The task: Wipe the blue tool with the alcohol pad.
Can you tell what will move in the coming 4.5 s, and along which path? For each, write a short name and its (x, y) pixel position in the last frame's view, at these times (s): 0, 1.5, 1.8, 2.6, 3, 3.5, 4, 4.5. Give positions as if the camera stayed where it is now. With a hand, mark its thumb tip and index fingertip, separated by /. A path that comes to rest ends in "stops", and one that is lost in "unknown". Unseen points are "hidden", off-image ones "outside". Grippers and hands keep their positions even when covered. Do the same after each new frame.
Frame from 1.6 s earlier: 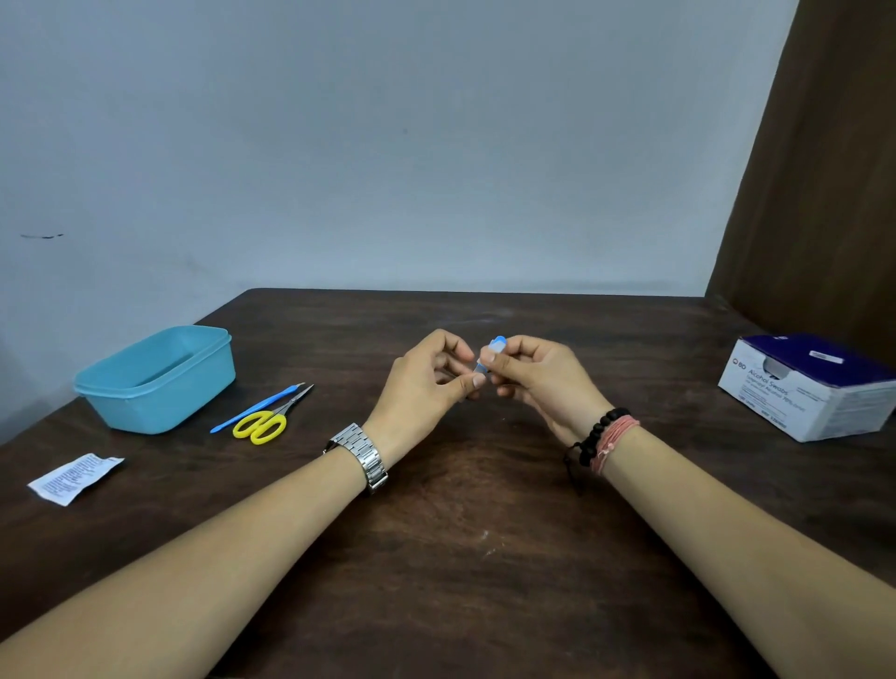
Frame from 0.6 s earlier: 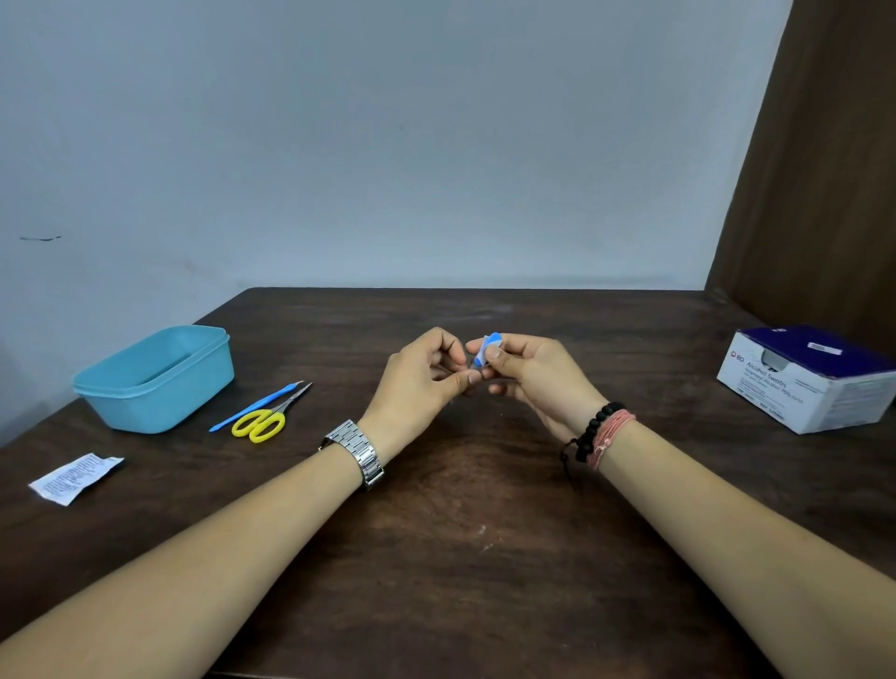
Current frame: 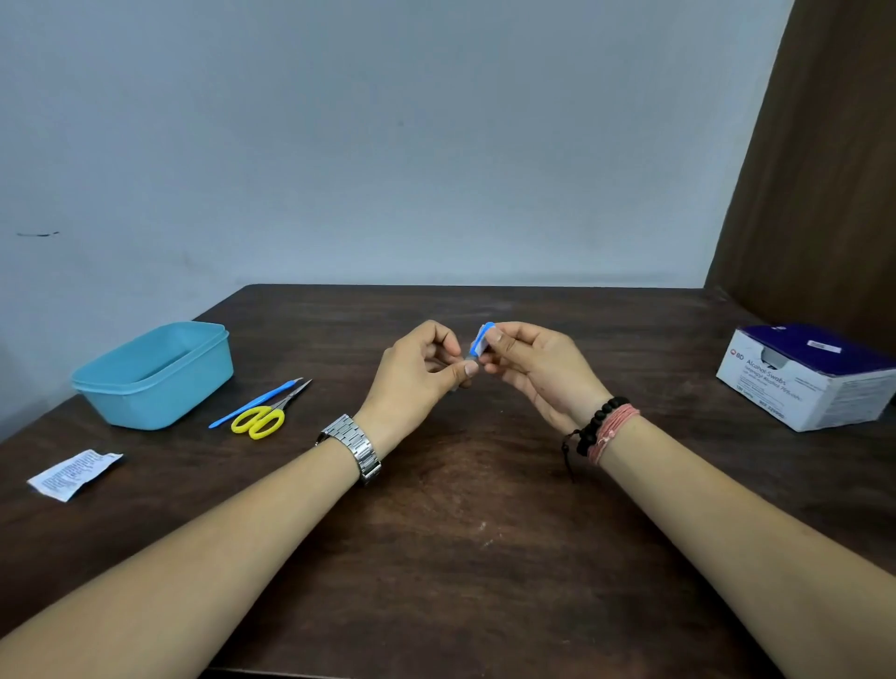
blue-handled metal nail file: (470, 358) (476, 362) (484, 356) (484, 357) (482, 357) (483, 359) (454, 346) (450, 339)
small white alcohol pad: (486, 339) (489, 342) (498, 334) (498, 333) (492, 342) (492, 346) (485, 371) (475, 374)
left hand: (474, 365)/(453, 356) (479, 370)/(458, 359) (482, 369)/(464, 355) (482, 371)/(464, 359) (479, 372)/(463, 361) (479, 374)/(464, 363) (443, 334)/(426, 317) (462, 349)/(463, 337)
right hand: (488, 334)/(479, 337) (480, 352)/(486, 329) (487, 341)/(497, 319) (492, 338)/(504, 315) (476, 354)/(482, 326) (485, 343)/(492, 321) (480, 367)/(483, 345) (471, 368)/(474, 344)

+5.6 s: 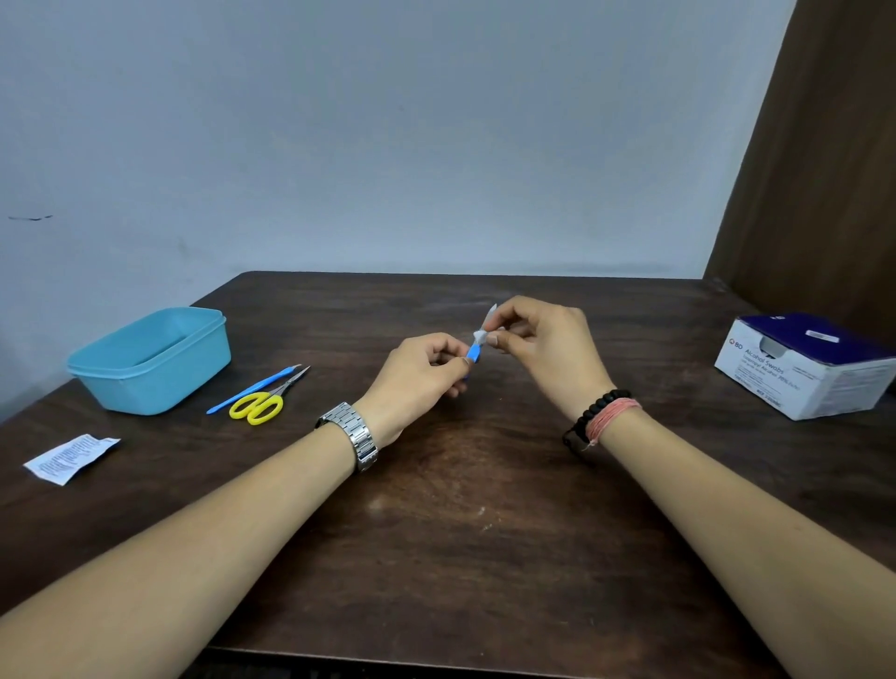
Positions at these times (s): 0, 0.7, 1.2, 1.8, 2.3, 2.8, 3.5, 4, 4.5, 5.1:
small white alcohol pad: (482, 336) (486, 335) (473, 347) (493, 334) (509, 322) (509, 323) (501, 317) (490, 335) (485, 325) (485, 320)
left hand: (465, 359)/(472, 362) (468, 363)/(475, 367) (471, 361)/(476, 368) (471, 366)/(480, 371) (472, 366)/(483, 370) (471, 367)/(481, 373) (465, 361)/(475, 366) (462, 341)/(486, 359) (460, 335)/(478, 363) (470, 340)/(486, 368)
right hand: (492, 335)/(490, 331) (488, 333)/(491, 327) (478, 345)/(484, 342) (494, 331)/(504, 330) (510, 318)/(518, 319) (508, 319)/(519, 321) (509, 314)/(514, 316) (493, 330)/(496, 330) (487, 327)/(491, 320) (488, 320)/(501, 321)

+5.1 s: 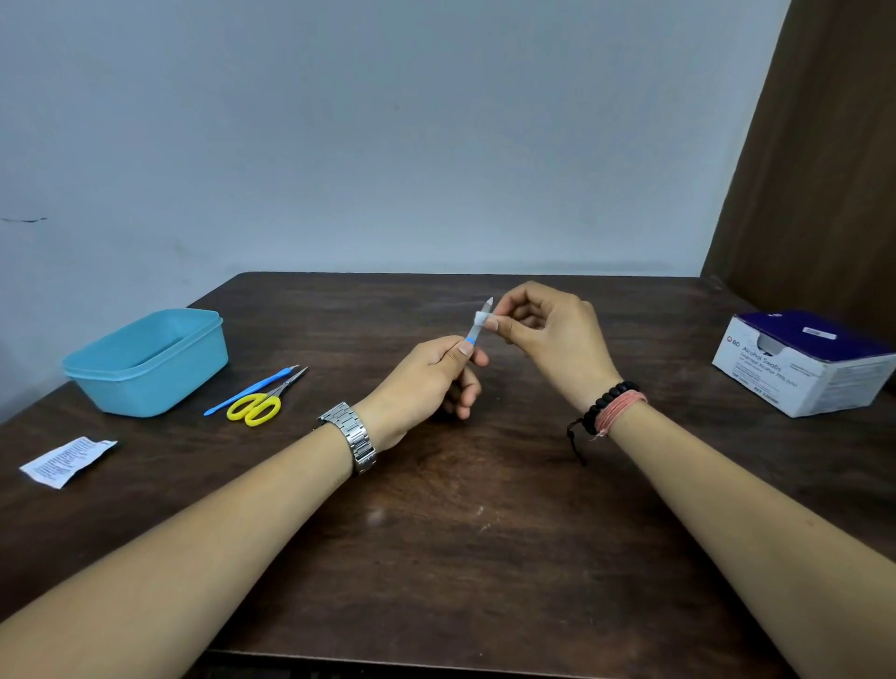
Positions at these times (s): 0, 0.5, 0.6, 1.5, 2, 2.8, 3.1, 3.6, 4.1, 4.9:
blue-handled metal nail file: (473, 333) (475, 338) (472, 346) (474, 342) (479, 339) (480, 336) (459, 329) (449, 330) (451, 338) (456, 341)
small white alcohol pad: (483, 319) (478, 328) (471, 338) (475, 332) (482, 327) (497, 311) (481, 319) (469, 356) stops
left hand: (468, 340)/(484, 367) (470, 341)/(484, 369) (472, 343)/(486, 371) (471, 342)/(482, 372) (472, 344)/(482, 375) (472, 344)/(489, 373) (456, 338)/(474, 331) (452, 327)/(458, 334) (459, 340)/(465, 339) (460, 346)/(467, 344)
right hand: (486, 320)/(499, 320) (483, 326)/(493, 327) (478, 338)/(487, 337) (480, 330)/(494, 331) (484, 323)/(500, 326) (500, 308)/(514, 312) (489, 317)/(499, 319) (473, 354)/(485, 354) (475, 344)/(485, 347) (470, 350)/(476, 351)

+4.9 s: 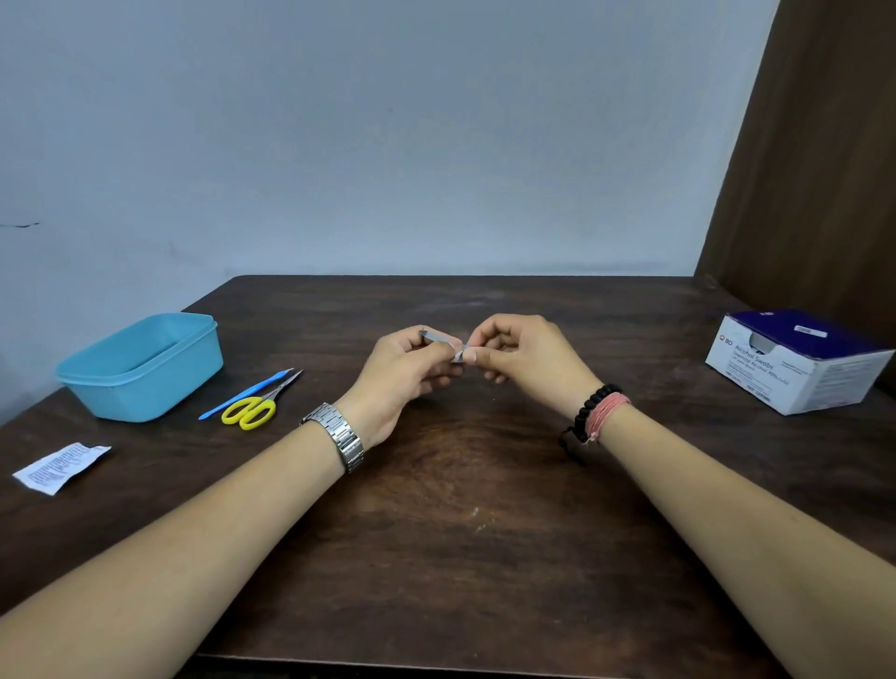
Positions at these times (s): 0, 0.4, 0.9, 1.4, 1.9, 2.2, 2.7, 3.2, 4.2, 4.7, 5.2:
blue-handled metal nail file: (451, 343) (456, 343) (448, 335) (454, 339) (452, 349) (457, 354) (456, 354) (454, 354) (438, 331) (375, 307) (150, 289)
small white alcohol pad: (463, 356) (468, 347) (471, 360) (470, 355) (482, 335) (475, 350) (475, 347) (473, 357) (461, 356) (461, 348) (461, 358)
left hand: (454, 348)/(461, 346) (451, 341)/(458, 342) (444, 332)/(450, 333) (437, 309)/(458, 337) (448, 351)/(451, 341) (461, 356)/(461, 347) (475, 351)/(465, 350) (458, 353)/(466, 348) (433, 322)/(428, 312) (366, 293)/(360, 284) (158, 278)/(154, 267)
right hand: (464, 352)/(470, 353) (477, 344)/(468, 350) (475, 357)/(459, 343) (476, 349)/(467, 342) (489, 329)/(486, 317) (482, 341)/(486, 332) (482, 344)/(475, 341) (477, 355)/(479, 350) (466, 355)/(463, 345) (470, 335)/(461, 340) (463, 348)/(454, 343)

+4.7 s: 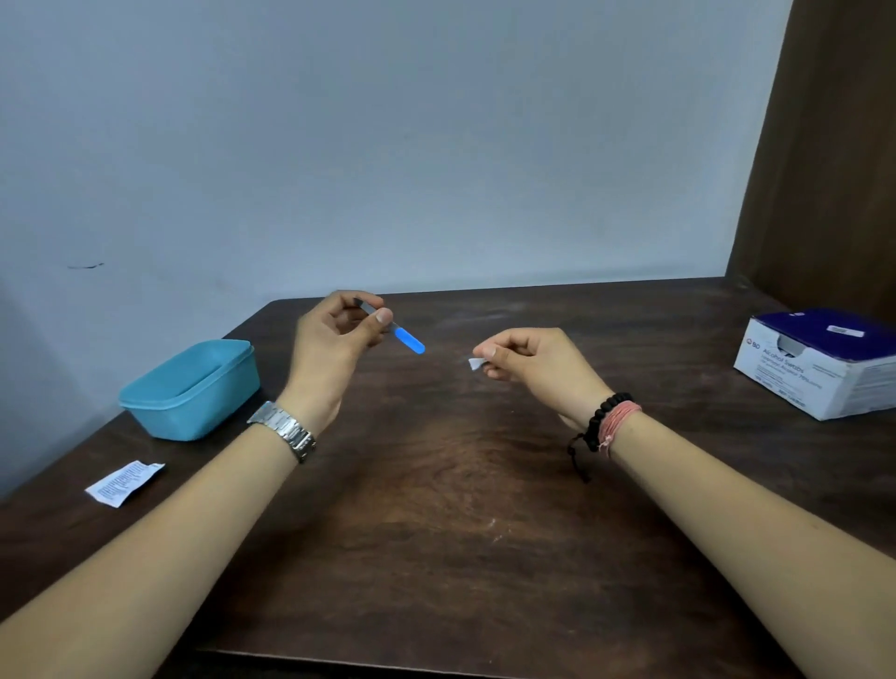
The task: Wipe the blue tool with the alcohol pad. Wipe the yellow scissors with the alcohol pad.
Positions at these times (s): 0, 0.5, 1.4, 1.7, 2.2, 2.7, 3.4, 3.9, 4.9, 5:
blue-handled metal nail file: (393, 328) (195, 321) hidden hidden hidden hidden hidden hidden hidden hidden
small white alcohol pad: (477, 363) (478, 372) (469, 392) (472, 390) (470, 389) (496, 361) (496, 334) (498, 342) (503, 333) (497, 339)
yellow-handled scissors: (295, 420) (295, 420) (295, 420) (295, 420) (328, 406) (428, 353) (485, 369) (491, 374) stops
left hand: (385, 315)/(379, 307) (202, 311)/(198, 302) (228, 345)/(226, 336) (305, 410)/(288, 409) (315, 407)/(320, 396) (410, 354)/(433, 346) (485, 356)/(488, 366) stops
right hand: (486, 350)/(478, 354) (480, 363)/(470, 358) (470, 386)/(461, 381) (479, 394)/(465, 381) (474, 390)/(464, 381) (500, 355)/(501, 351) (517, 345)/(504, 325) (497, 346)/(493, 339) (501, 335)/(500, 328) (495, 342)/(491, 336)

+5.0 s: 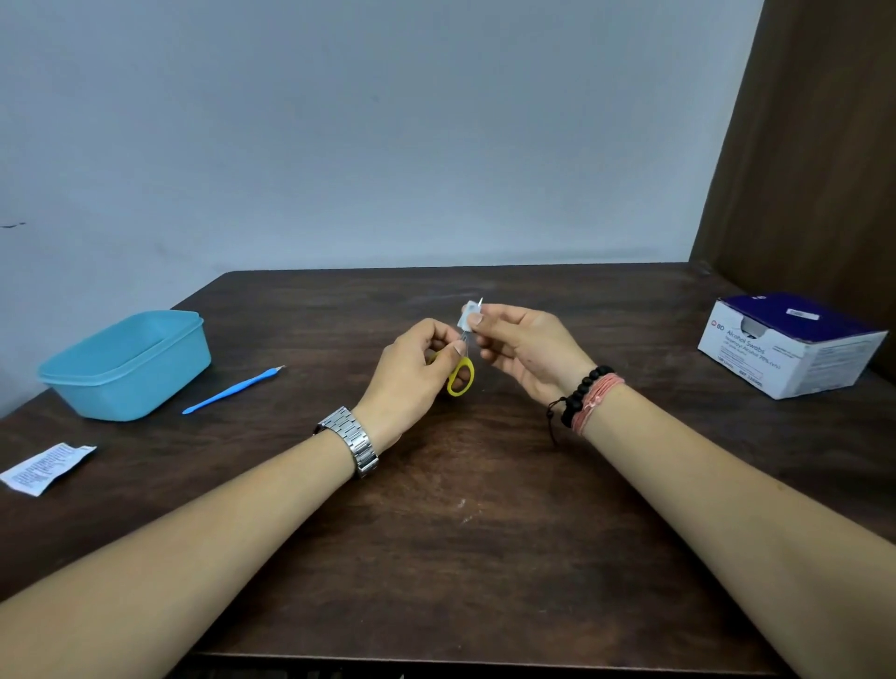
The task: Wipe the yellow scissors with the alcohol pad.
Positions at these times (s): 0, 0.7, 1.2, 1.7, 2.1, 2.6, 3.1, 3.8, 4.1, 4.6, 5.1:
small white alcohol pad: (469, 315) (472, 312) (472, 313) (476, 308) (506, 282) (465, 332) (463, 337) (461, 348) (451, 356) stops
yellow-handled scissors: (465, 349) (463, 347) (464, 346) (464, 347) (463, 347) (455, 342) (452, 340) (460, 353) (453, 359) (455, 359) (445, 351)
left hand: (458, 340)/(460, 347) (461, 338)/(461, 346) (460, 339)/(462, 348) (461, 339)/(462, 346) (459, 342)/(460, 351) (454, 337)/(454, 342) (450, 332)/(452, 336) (447, 327)/(457, 321) (450, 328)/(459, 332) (448, 327)/(454, 335) (435, 315)/(442, 323)
right hand: (467, 319)/(463, 312) (470, 316)/(468, 308) (470, 316)/(467, 310) (474, 311)/(471, 305) (503, 285)/(505, 280) (462, 339)/(458, 335) (460, 341)/(462, 336) (454, 350)/(457, 355) (441, 353)/(444, 363) stops

